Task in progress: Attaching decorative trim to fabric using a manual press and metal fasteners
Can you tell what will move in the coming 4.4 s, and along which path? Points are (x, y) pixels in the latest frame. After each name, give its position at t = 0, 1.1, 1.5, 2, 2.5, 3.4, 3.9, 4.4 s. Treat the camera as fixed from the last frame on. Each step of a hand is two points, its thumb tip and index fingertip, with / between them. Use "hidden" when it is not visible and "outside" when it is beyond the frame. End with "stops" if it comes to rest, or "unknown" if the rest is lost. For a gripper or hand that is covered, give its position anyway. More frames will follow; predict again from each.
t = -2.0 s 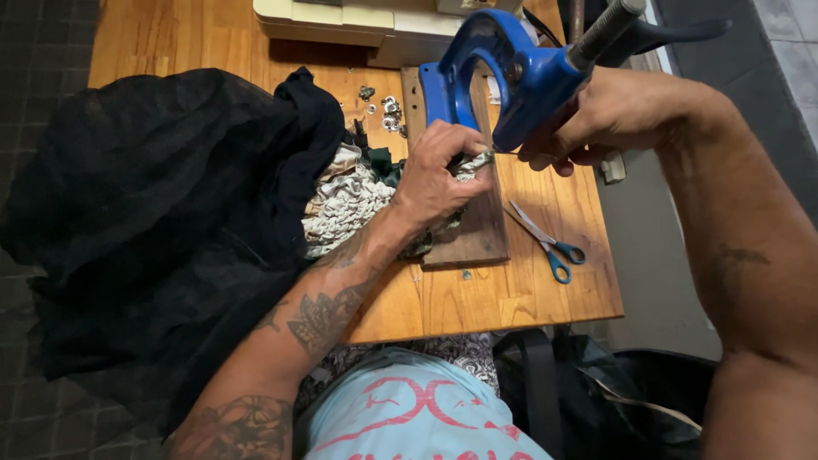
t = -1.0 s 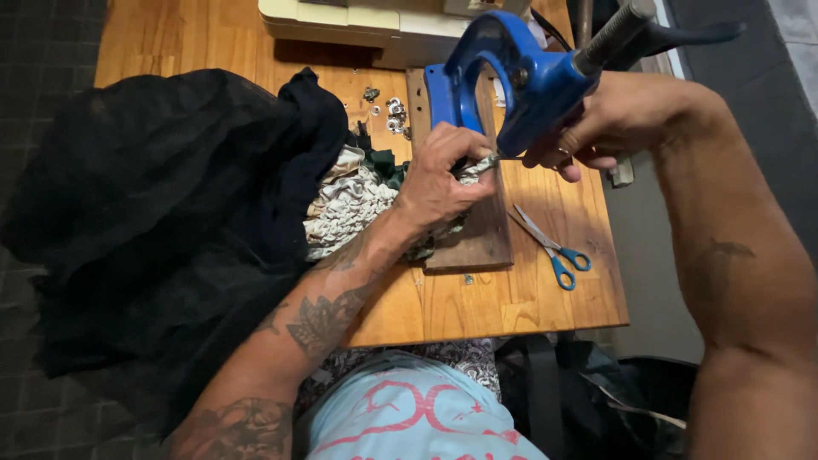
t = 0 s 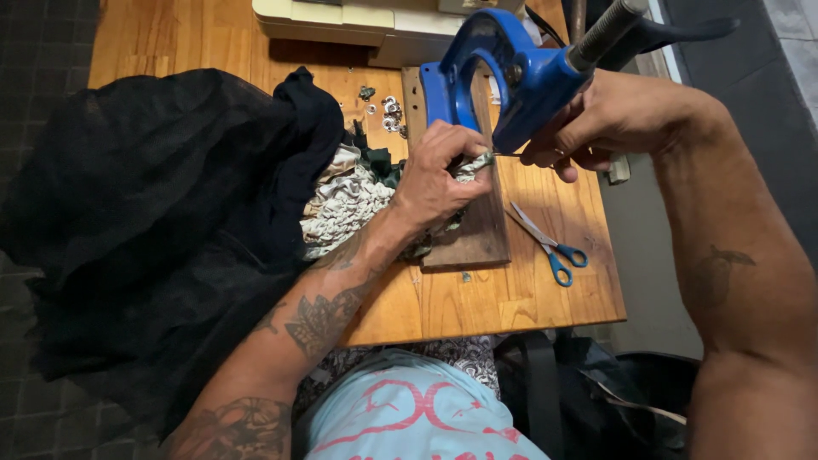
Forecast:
thin metal tool with ring end: (518, 156) (518, 170) (510, 180) (512, 181) (516, 180) (520, 174) (516, 176) (505, 180)
right hand: (546, 161)/(536, 166) (536, 193)/(532, 182) (516, 200)/(515, 191) (520, 198)/(518, 193) (532, 183)/(530, 185) (536, 193)/(526, 183) (531, 196)/(528, 191) (507, 199)/(505, 185)

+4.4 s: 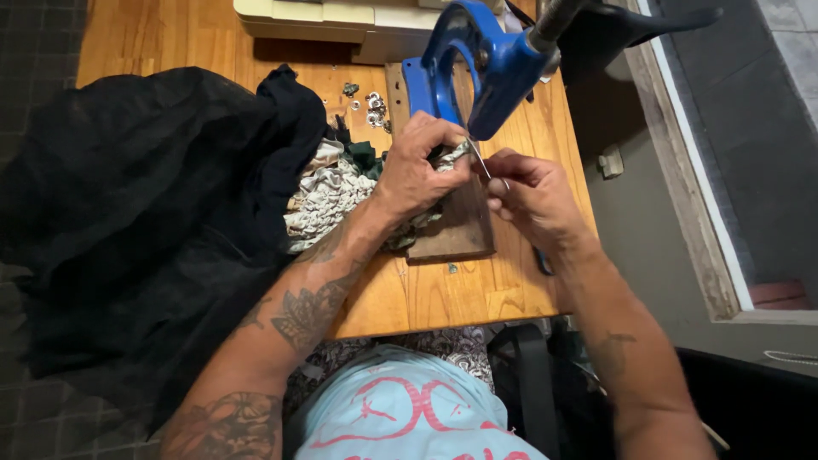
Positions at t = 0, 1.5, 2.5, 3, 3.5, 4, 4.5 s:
green and white ruffled fabric: (415, 225) (418, 225) (424, 208) stops
right hand: (487, 185)/(485, 173) (485, 150)/(473, 151) (482, 152)/(471, 148) (486, 158)/(471, 151) (482, 160)/(468, 160) (478, 146)/(475, 149) (477, 149)/(471, 150)

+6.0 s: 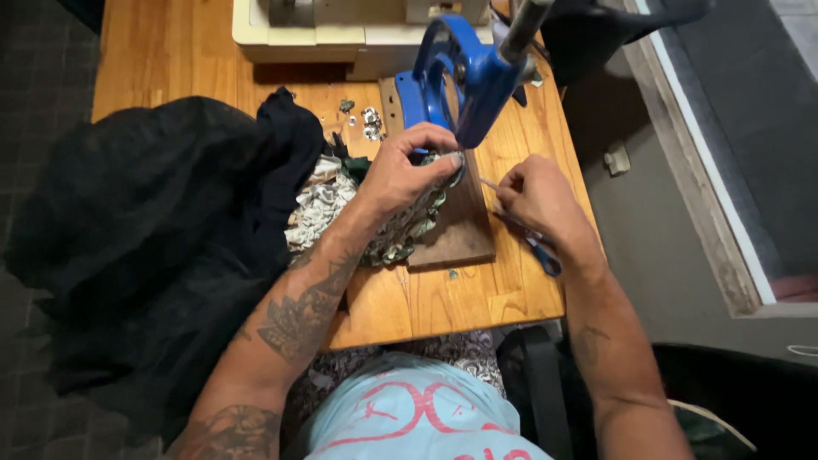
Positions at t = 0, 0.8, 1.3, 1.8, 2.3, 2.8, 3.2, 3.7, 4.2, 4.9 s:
thin metal tool with ring end: (491, 185) (488, 175) (483, 181) (487, 172) (486, 171) (483, 182) (474, 183) (470, 190) (475, 183) (482, 172)
right hand: (496, 195)/(499, 197) (503, 184)/(493, 173) (501, 189)/(484, 178) (506, 171)/(480, 161) (505, 164)/(479, 160) (498, 178)/(477, 162) (480, 199)/(472, 170) (471, 202)/(473, 170) (476, 208)/(482, 180) (501, 173)/(480, 161)

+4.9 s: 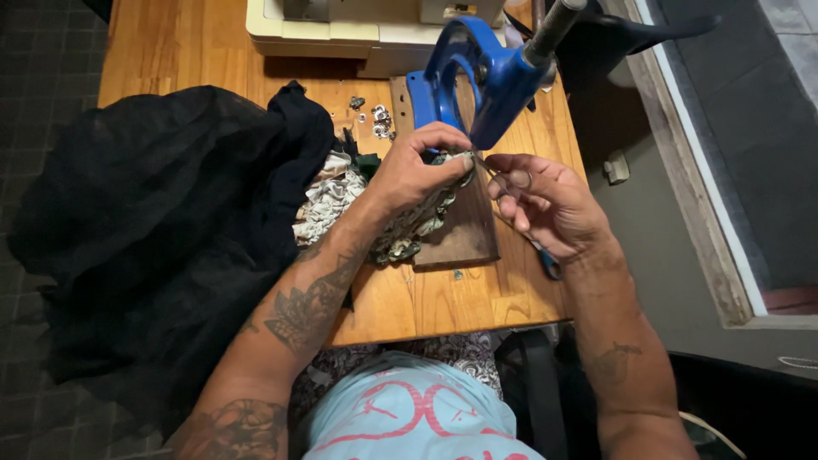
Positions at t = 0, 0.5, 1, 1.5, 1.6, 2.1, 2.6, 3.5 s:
thin metal tool with ring end: (495, 175) (493, 172) (496, 161) (514, 187) (511, 176) hidden hidden hidden
right hand: (514, 177)/(493, 164) (516, 172)/(494, 163) (515, 159)/(498, 160) (513, 197)/(513, 170) (510, 198)/(516, 180) (483, 161)/(488, 149) (486, 160)/(477, 163) (475, 160)/(477, 153)

